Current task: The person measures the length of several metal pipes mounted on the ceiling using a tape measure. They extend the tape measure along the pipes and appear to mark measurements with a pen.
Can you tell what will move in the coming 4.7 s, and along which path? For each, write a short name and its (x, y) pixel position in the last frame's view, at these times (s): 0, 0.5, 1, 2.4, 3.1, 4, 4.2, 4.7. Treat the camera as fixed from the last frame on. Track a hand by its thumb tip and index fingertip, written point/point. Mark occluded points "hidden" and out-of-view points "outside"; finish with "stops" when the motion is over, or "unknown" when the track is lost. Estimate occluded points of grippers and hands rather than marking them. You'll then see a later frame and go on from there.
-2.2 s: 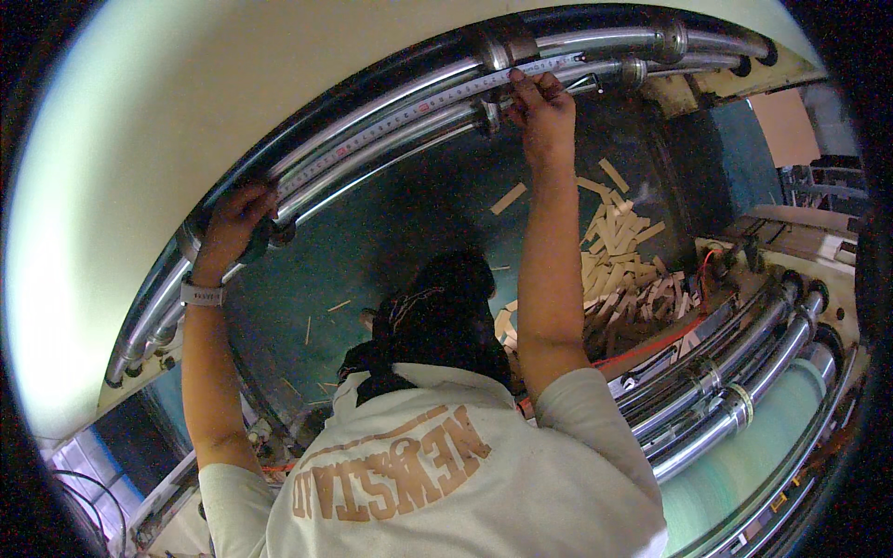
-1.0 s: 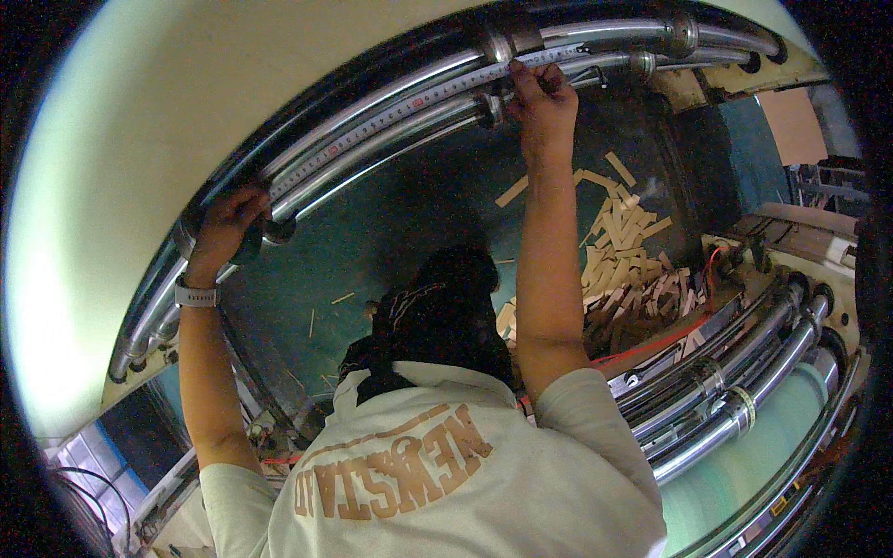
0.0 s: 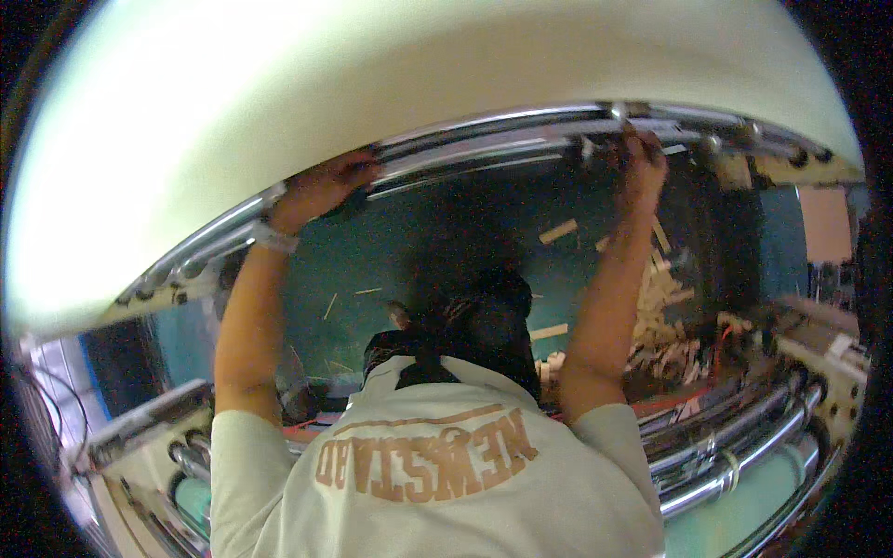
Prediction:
green tape measure: (346, 204) (347, 214) (309, 217) (312, 215) (275, 237) (254, 282) (248, 282) (250, 256)
left hand: (375, 174)/(370, 162) (348, 213)/(341, 201) (294, 201)/(293, 199) (294, 189)/(297, 180) (289, 209)/(288, 205) (262, 244)/(260, 248) (251, 241)/(249, 249) (252, 225)/(251, 236)
right hand: (625, 130)/(628, 134) (651, 130)/(648, 122) (667, 124)/(665, 127) (650, 118)/(649, 126) (643, 124)/(649, 134) (649, 136)/(648, 141) (634, 126)/(635, 130) (635, 127)/(638, 131)

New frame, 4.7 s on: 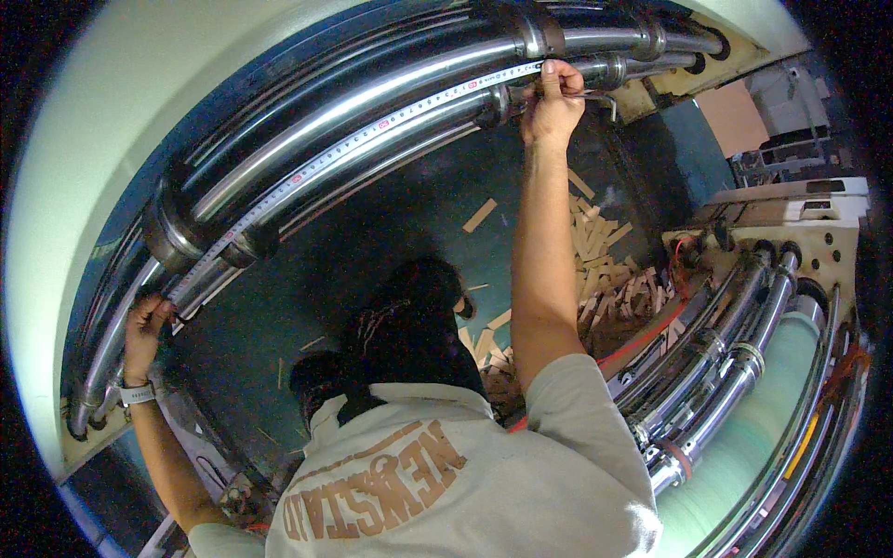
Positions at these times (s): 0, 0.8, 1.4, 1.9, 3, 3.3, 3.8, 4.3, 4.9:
green tape measure: (163, 335) (167, 334) (159, 322) (157, 313) (290, 415) (294, 424) (296, 420) (295, 410) (290, 412)
metal hex key: (600, 96) hidden hidden hidden (558, 82) (553, 79) (539, 80) (542, 78) (557, 70)
left hand: (164, 302)/(167, 316) (172, 294)/(172, 310) (164, 290)/(170, 306) (164, 286)/(169, 302) (297, 380)/(301, 388) (300, 384)/(303, 393) (303, 386)/(305, 391) (301, 381)/(303, 382) (298, 381)/(301, 384)
right hand: (549, 63)/(552, 67) (588, 60)/(586, 66) (582, 52)/(582, 58) (586, 57)/(589, 64) (555, 95)/(543, 101) (547, 91)/(534, 97) (547, 82)/(536, 89) (543, 74)/(529, 90) (552, 74)/(546, 85)

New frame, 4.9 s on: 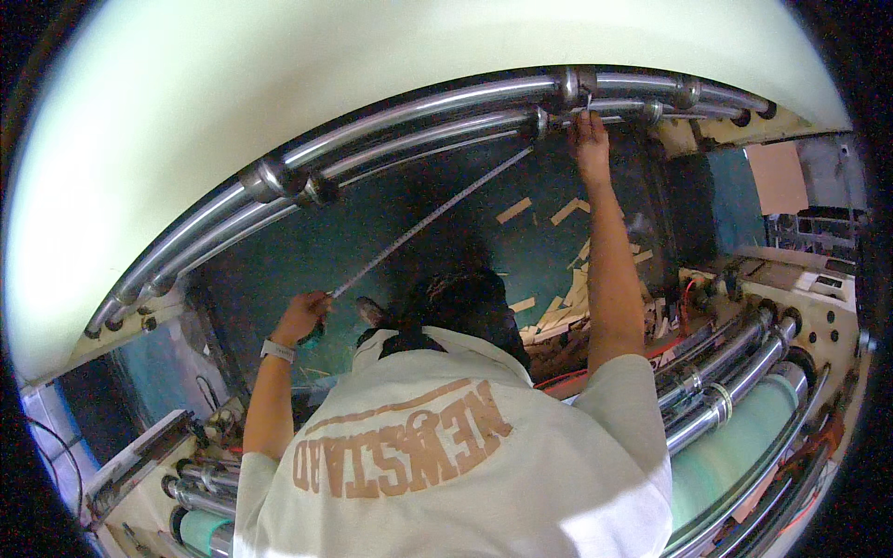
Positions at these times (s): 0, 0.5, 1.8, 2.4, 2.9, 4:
green tape measure: (313, 329) (315, 338) (224, 264) (215, 256) (205, 261) (215, 238)
metal hex key: (587, 106) (611, 122) (599, 99) (598, 99) hidden hidden
left hand: (327, 305)/(328, 309) (331, 310)/(329, 318) (230, 239)/(235, 239) (225, 222)/(224, 231) (226, 222)/(223, 231) (235, 214)/(234, 227)
right hand: (582, 109)/(577, 116) (666, 107)/(644, 94) (585, 88)/(585, 95) (585, 92)/(588, 97) (592, 92)/(597, 94) (599, 88)/(599, 90)

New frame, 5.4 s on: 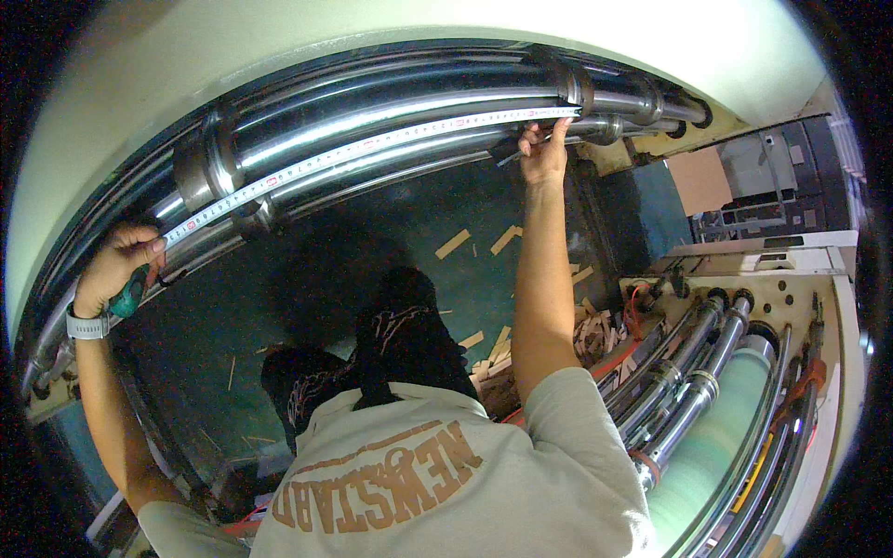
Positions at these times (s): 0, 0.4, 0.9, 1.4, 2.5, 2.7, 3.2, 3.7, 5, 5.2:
green tape measure: (128, 293) (128, 296) (126, 294) (126, 292) (126, 294) (127, 291) (144, 277) (150, 266) (139, 261) (139, 260)
metal hex key: (513, 156) (560, 154) (594, 123) (595, 123) (594, 126) (595, 126) hidden hidden hidden hidden
left hand: (162, 241)/(156, 266) (161, 244)/(155, 267) (163, 241)/(154, 267) (160, 243)/(154, 266) (160, 243)/(155, 266) (160, 244)/(156, 267) (167, 245)/(167, 254) (183, 224)/(179, 245) (176, 220)/(177, 246) (177, 219)/(176, 247)
right hand: (570, 118)/(544, 117) (588, 108)/(597, 113) (587, 111)/(586, 115) (588, 110)/(586, 112) (588, 110)/(586, 113) (590, 111)/(587, 114) (591, 116)/(591, 115) (597, 108)/(596, 110) stops

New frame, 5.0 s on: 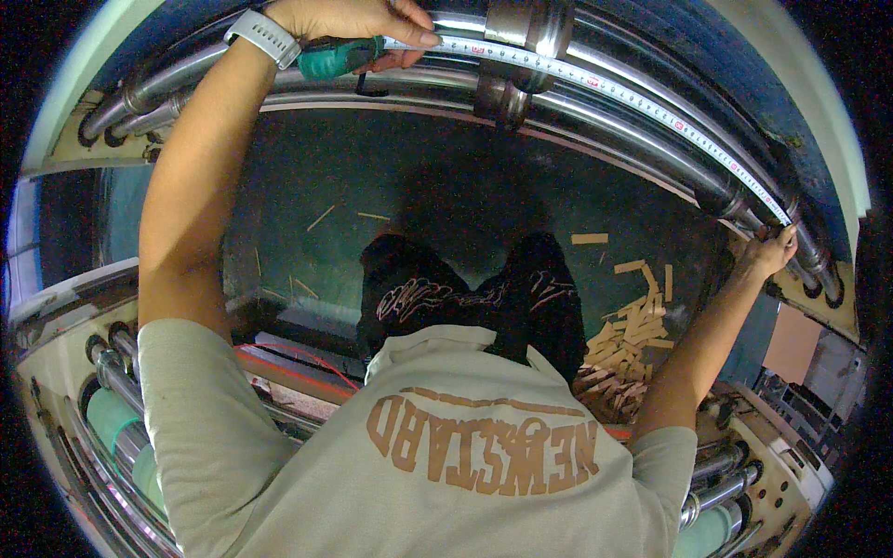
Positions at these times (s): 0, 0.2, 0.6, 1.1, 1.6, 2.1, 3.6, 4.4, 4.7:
green tape measure: (338, 57) (338, 56) (336, 55) (359, 99) (404, 274) (416, 309) (515, 58) (454, 59) (452, 67)
metal hex key: hidden hidden hidden (740, 235) (737, 283) (733, 301) (782, 236) (787, 239) (789, 241)
left hand: (439, 40)/(415, 65) (443, 40)/(415, 65) (442, 42)/(409, 67) (426, 82)/(397, 99) (413, 310)/(427, 269) (424, 331)/(436, 288) (474, 44)/(452, 54) (472, 44)/(445, 59) (516, 43)/(495, 43)
right hand: (793, 225)/(790, 225) (794, 225)/(790, 224) (792, 224)/(789, 222) (783, 227)/(773, 222) (775, 272)/(772, 266) (769, 287)/(764, 280) (783, 212)/(781, 222) (775, 215)/(779, 215) (784, 217)/(783, 220)

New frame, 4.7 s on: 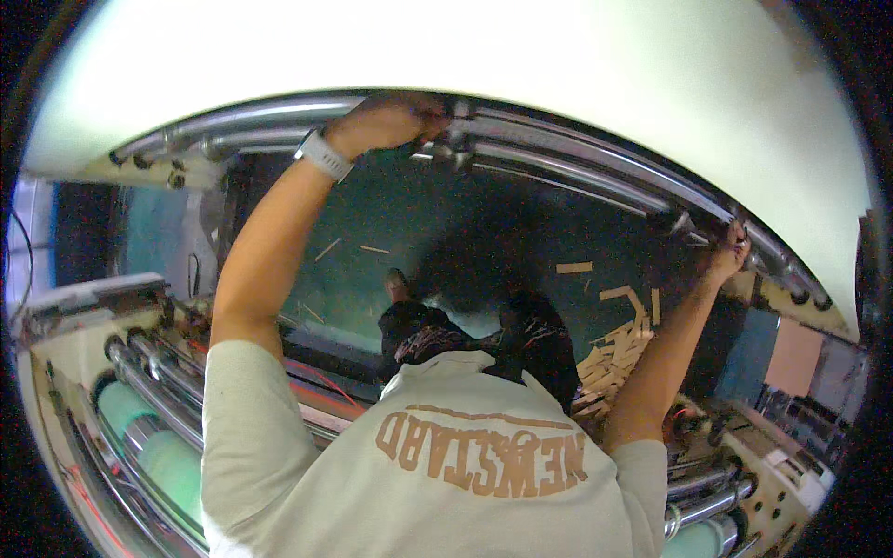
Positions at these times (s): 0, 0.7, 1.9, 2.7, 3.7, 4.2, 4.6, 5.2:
green tape measure: (412, 141) (428, 140) (421, 138) (387, 141) (415, 138) (419, 135) stops
right hand: (732, 223)/(732, 225) (742, 216)/(741, 225) (742, 213)/(744, 204) (736, 216)/(734, 221) (743, 221)/(739, 223) (742, 220)/(744, 210) stops

